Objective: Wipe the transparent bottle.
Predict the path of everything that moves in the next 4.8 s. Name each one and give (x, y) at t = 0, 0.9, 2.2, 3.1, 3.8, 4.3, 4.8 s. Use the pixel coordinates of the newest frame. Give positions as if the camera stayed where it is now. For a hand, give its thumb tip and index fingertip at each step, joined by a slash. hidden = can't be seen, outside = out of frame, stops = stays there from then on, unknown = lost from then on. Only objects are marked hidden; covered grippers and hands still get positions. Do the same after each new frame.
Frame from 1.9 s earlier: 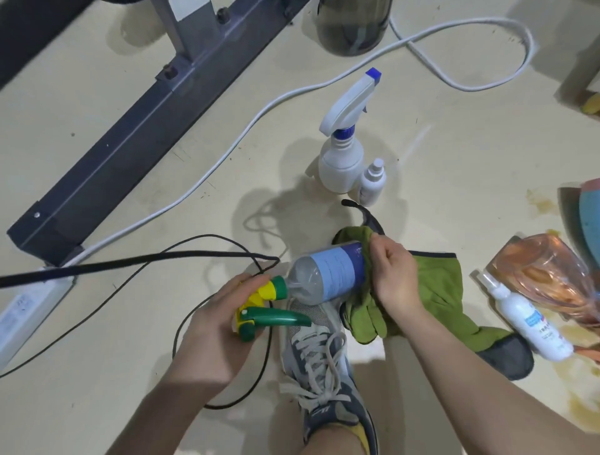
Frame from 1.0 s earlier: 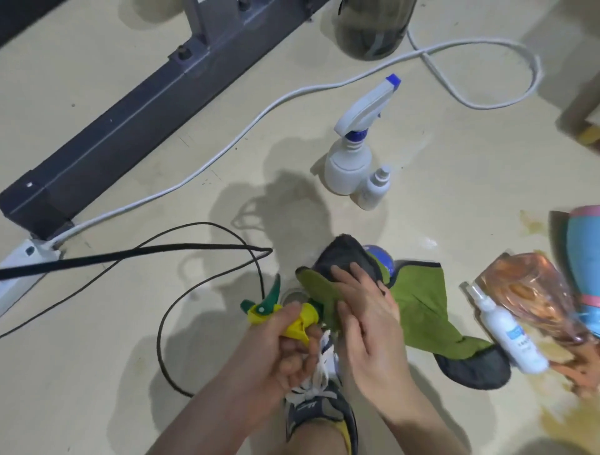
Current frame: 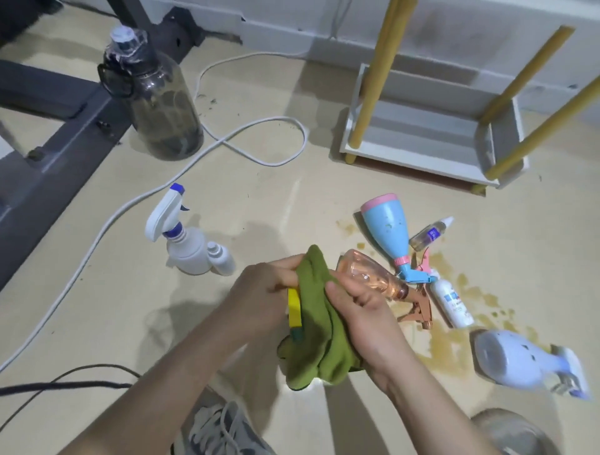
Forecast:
transparent spray bottle with yellow-green trigger: (296, 311) (278, 319) (253, 297) (284, 284) (268, 243) (254, 238) (248, 294)
green and dark grey cloth: (321, 324) (316, 350) (300, 339) (325, 297) (292, 276) (282, 286) (284, 324)
left hand: (306, 291)/(321, 297) (264, 331)/(271, 302) (222, 292)/(236, 297) (298, 266)/(281, 262) (278, 233)/(264, 246) (259, 239)/(255, 246) (232, 277)/(237, 275)
right hand: (326, 282)/(306, 274) (301, 289)/(305, 312) (294, 347)/(324, 306) (330, 256)/(318, 257) (280, 302)/(281, 244) (275, 286)/(269, 257) (310, 289)/(293, 280)

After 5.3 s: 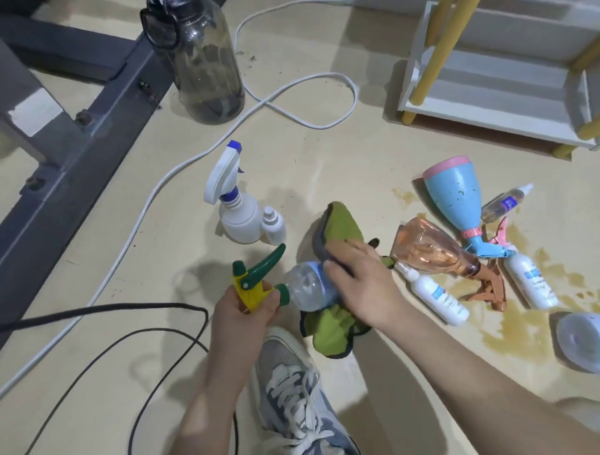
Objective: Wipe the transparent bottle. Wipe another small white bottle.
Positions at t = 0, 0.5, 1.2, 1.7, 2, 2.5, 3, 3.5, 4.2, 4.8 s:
transparent spray bottle with yellow-green trigger: (306, 287) (309, 283) (315, 177) (371, 185) stops
green and dark grey cloth: (337, 300) (350, 335) (382, 299) (500, 327) hidden hidden hidden outside outside outside
small white spray bottle with blue label: (436, 297) (436, 297) (436, 297) (436, 297) (436, 297) (436, 297) hidden hidden (485, 340) outside
left hand: (275, 294)/(269, 288) (269, 287)/(272, 285) (305, 140)/(295, 143) (388, 169)/(438, 135) unknown
right hand: (330, 259)/(322, 263) (364, 318)/(352, 311) (403, 254)/(389, 249) (504, 263)/(486, 257) unknown

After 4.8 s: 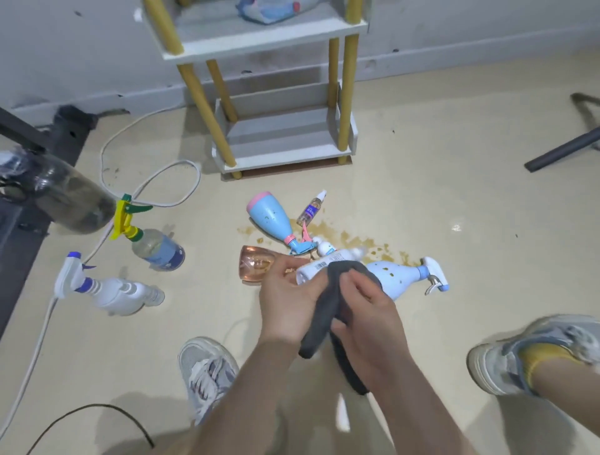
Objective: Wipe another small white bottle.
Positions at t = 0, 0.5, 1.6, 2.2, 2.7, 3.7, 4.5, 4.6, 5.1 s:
green and dark grey cloth: (333, 310) (353, 377) (369, 447) (292, 334) outside outside (155, 281) (174, 278) (228, 304)
small white spray bottle with blue label: (323, 265) (344, 291) (308, 307) (222, 258) (250, 349) outside (149, 261) (167, 270) (195, 295)
left hand: (329, 271)/(312, 264) (344, 336)/(345, 317) (344, 343)/(330, 307) (256, 254)/(252, 269) (258, 402)/(265, 341) unknown
right hand: (335, 278)/(332, 297) (346, 307)/(342, 310) (342, 296)/(324, 272) (275, 396)/(274, 274) (294, 416)/(301, 389) (235, 393)/(239, 395) (115, 259)/(127, 245) (141, 267)/(146, 257) (221, 296)/(226, 297)

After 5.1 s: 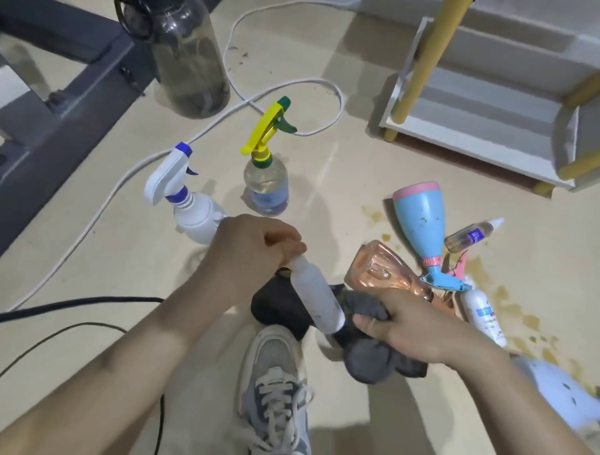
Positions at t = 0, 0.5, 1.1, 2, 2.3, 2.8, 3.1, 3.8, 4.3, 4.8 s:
green and dark grey cloth: (356, 333) (360, 353) (326, 322) (331, 337) (352, 376) (424, 423) (403, 401) (412, 404) (413, 406) (423, 413)
small white spray bottle with blue label: (315, 293) (308, 271) (287, 275) (284, 288) (327, 298) (427, 358) (423, 339) hidden hidden (453, 344)
left hand: (301, 243)/(304, 243) (316, 265)/(316, 249) (293, 277)/(295, 267) (276, 295)/(267, 293) (321, 290)/(322, 284) (431, 327)/(402, 339) (429, 307)/(406, 315) (432, 326)/(409, 343) (424, 331)/(403, 360) (448, 353)/(451, 340)
right hand: (350, 316)/(355, 320) (335, 295)/(337, 289) (305, 265)/(294, 284) (321, 274)/(315, 281) (353, 322)/(347, 332) (480, 383)/(475, 370) (445, 361)/(441, 342) (436, 373)/(440, 344) (426, 370)/(429, 338) (432, 350)/(440, 330)

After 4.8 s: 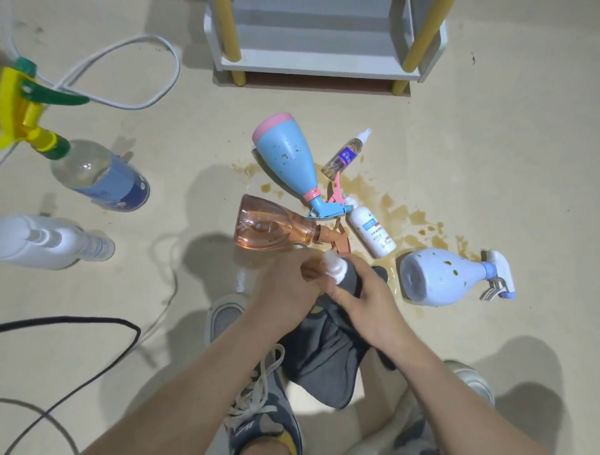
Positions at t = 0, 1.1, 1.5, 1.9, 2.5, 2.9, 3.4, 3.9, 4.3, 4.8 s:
green and dark grey cloth: (326, 342) (322, 331) (320, 336) (311, 337) (377, 344) (336, 338) (308, 285) (291, 315) (285, 319) (303, 306)
small white spray bottle with blue label: (334, 268) (293, 276) (299, 289) (288, 273) (305, 308) (285, 309) (250, 280) (267, 257) (268, 294) (287, 274)
left hand: (332, 278)/(332, 265) (323, 281)/(313, 258) (320, 294)/(310, 271) (314, 273)/(307, 255) (317, 310)/(311, 290) (300, 303)/(294, 284) (269, 287)/(249, 263) (266, 256)/(277, 243) (266, 275)/(283, 272) (289, 285)/(294, 265)
right hand: (321, 281)/(328, 259) (318, 235)/(326, 270) (313, 317)/(312, 300) (318, 278)/(304, 272) (337, 326)/(310, 309) (326, 315)/(311, 308) (338, 223)/(327, 214) (284, 287)/(286, 252) (279, 260)/(274, 243) (313, 235)/(288, 244)

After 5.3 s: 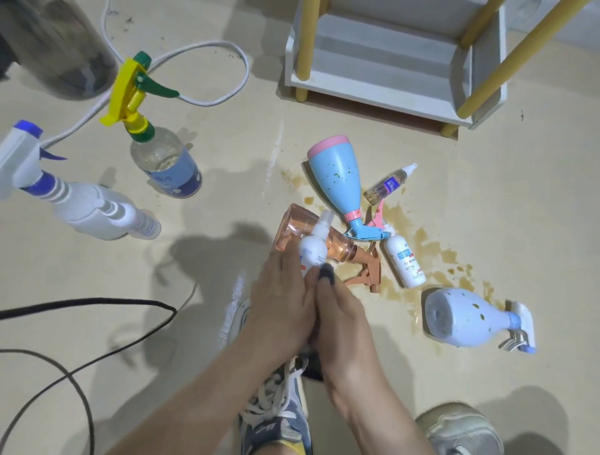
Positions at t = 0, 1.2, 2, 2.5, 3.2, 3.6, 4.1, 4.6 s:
green and dark grey cloth: (319, 324) (340, 311) (358, 293) (335, 317) (331, 302) (322, 302) (287, 298) (276, 307)
small white spray bottle with blue label: (313, 251) (323, 259) (334, 255) (330, 252) (277, 229) (304, 276) (277, 236) (227, 219)
left hand: (313, 267)/(305, 244) (329, 266)/(318, 251) (330, 271)/(333, 248) (344, 281)/(338, 256) (277, 218)/(253, 207) (316, 286)/(259, 290) (274, 238)/(260, 241) (215, 213)/(238, 226)
right hand: (313, 276)/(295, 285) (354, 253)/(345, 231) (403, 232)/(373, 229) (347, 201)/(332, 212) (365, 213)/(343, 244) (349, 202)/(347, 229) (301, 225)/(284, 245) (244, 222)/(244, 240)

